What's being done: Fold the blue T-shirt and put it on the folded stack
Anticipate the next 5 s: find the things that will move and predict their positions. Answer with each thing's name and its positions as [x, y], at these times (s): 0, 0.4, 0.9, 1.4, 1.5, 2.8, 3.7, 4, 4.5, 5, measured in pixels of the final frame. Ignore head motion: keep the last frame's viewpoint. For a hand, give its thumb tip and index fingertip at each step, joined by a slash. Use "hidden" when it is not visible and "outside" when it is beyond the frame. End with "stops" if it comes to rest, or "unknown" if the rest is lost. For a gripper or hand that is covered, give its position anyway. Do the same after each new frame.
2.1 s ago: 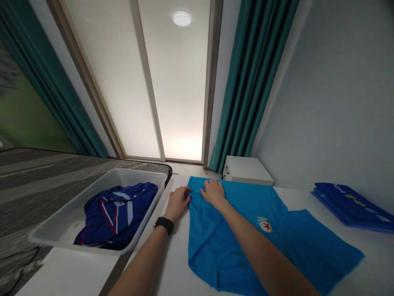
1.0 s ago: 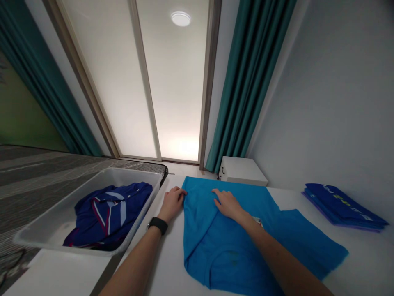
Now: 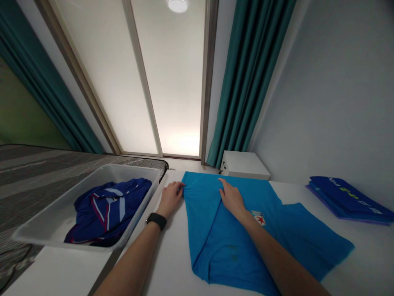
light blue T-shirt with star logo: [244, 232] [244, 232] [244, 232] [243, 232] [243, 232] [244, 234] [244, 234] [244, 233] [242, 232] [247, 221]
left hand: [182, 189]/[185, 187] [180, 190]/[184, 190] [193, 198]/[196, 189] [198, 207]/[196, 191] [198, 208]/[196, 191] [202, 253]/[204, 221] [185, 197]/[188, 188] stops
right hand: [221, 189]/[219, 179] [221, 191]/[217, 185] [221, 191]/[217, 190] [221, 191]/[218, 189] [220, 191]/[217, 186] unknown

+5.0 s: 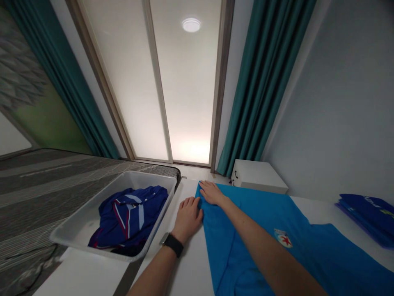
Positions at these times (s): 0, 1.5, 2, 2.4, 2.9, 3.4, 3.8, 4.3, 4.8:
light blue T-shirt with star logo: [271, 240] [272, 242] [272, 244] [271, 246] [272, 246] [274, 247] [278, 248] stops
left hand: [201, 210]/[202, 200] [202, 208]/[201, 203] [204, 210]/[202, 203] [199, 207]/[201, 202] [198, 206]/[201, 201] [221, 235]/[220, 232] [223, 263]/[225, 259] [203, 271]/[212, 264] [208, 269]/[209, 266]
right hand: [201, 190]/[198, 183] [214, 188]/[210, 185] [206, 208]/[207, 194] [202, 233]/[202, 210] [201, 255]/[201, 224] [240, 248]/[235, 225] [244, 253]/[236, 231] stops

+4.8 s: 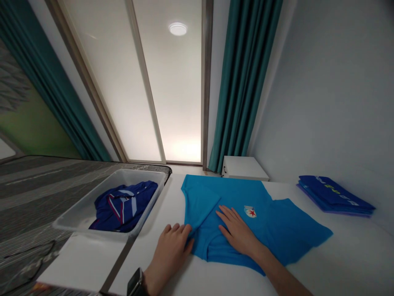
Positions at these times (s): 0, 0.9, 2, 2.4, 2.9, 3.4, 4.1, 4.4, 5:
left hand: [189, 238]/[190, 237] [192, 218]/[194, 202] [188, 196]/[190, 186] [194, 230]/[198, 210] [180, 254]/[189, 232] [200, 255]/[188, 237] [200, 259]/[181, 245] [197, 258]/[183, 247] [194, 206]/[193, 193]

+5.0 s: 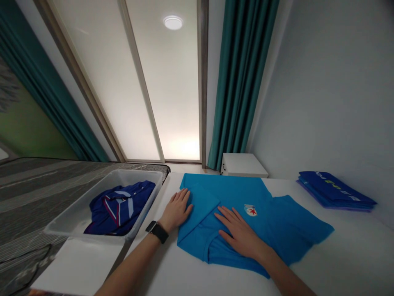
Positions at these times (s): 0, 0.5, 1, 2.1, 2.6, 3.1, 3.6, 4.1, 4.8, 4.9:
light blue T-shirt with star logo: [243, 217] [243, 217] [240, 217] [241, 217] [241, 217] [240, 218] [240, 218] [241, 217] [235, 217] [234, 216]
left hand: [193, 205]/[191, 193] [186, 200]/[184, 189] [182, 188]/[186, 186] [192, 202]/[194, 191] [186, 224]/[190, 204] [181, 245]/[187, 217] [178, 240]/[186, 223] [190, 225]/[196, 211] [219, 251]/[226, 224] [220, 256]/[226, 226]

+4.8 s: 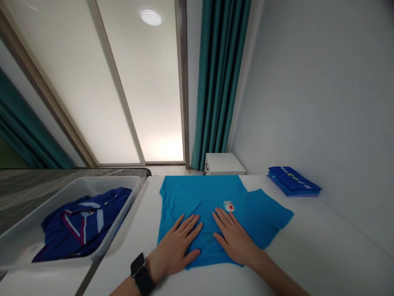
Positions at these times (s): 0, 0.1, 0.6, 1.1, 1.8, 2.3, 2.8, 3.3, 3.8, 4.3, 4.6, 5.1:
light blue T-shirt with star logo: [214, 215] [214, 215] [214, 215] [213, 208] [210, 212] [208, 210] [209, 212] [210, 211] [201, 211] [202, 209] stops
left hand: [199, 252]/[206, 224] [200, 257]/[206, 226] [202, 255]/[208, 224] [225, 243]/[230, 221] [264, 235]/[270, 220] [267, 239]/[272, 228] [266, 238]/[271, 228] [264, 225]/[267, 219] [233, 217]/[234, 212] [220, 227]/[223, 219] stops
right hand: [214, 233]/[211, 212] [214, 237]/[212, 215] [216, 240]/[214, 218] [234, 230]/[225, 218] [282, 228]/[274, 215] [292, 210]/[292, 207] [292, 210]/[290, 210] [290, 205]/[282, 203] [251, 187]/[246, 187] [225, 196]/[217, 196] [220, 194]/[217, 194] [210, 199]/[208, 200]

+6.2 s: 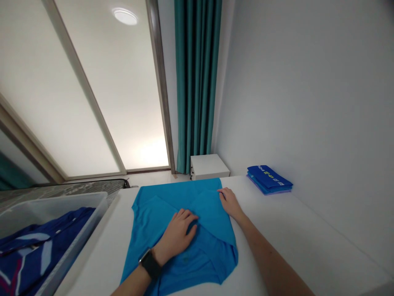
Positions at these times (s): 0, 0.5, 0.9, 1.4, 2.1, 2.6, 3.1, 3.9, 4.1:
light blue T-shirt with star logo: [181, 226] [189, 228] [189, 225] [190, 228] [189, 224] [191, 227] [181, 222] stops
left hand: [196, 225]/[200, 219] [204, 189]/[206, 188] [205, 190]/[207, 189] [205, 189]/[206, 190] [209, 190]/[208, 190] [209, 189]/[209, 191] [228, 206]/[226, 207] [238, 247]/[236, 246] [240, 252]/[238, 251]
right hand: [220, 193]/[216, 192] [219, 194]/[216, 194] [227, 195]/[220, 190] [221, 195]/[213, 189] [224, 195]/[226, 196] stops

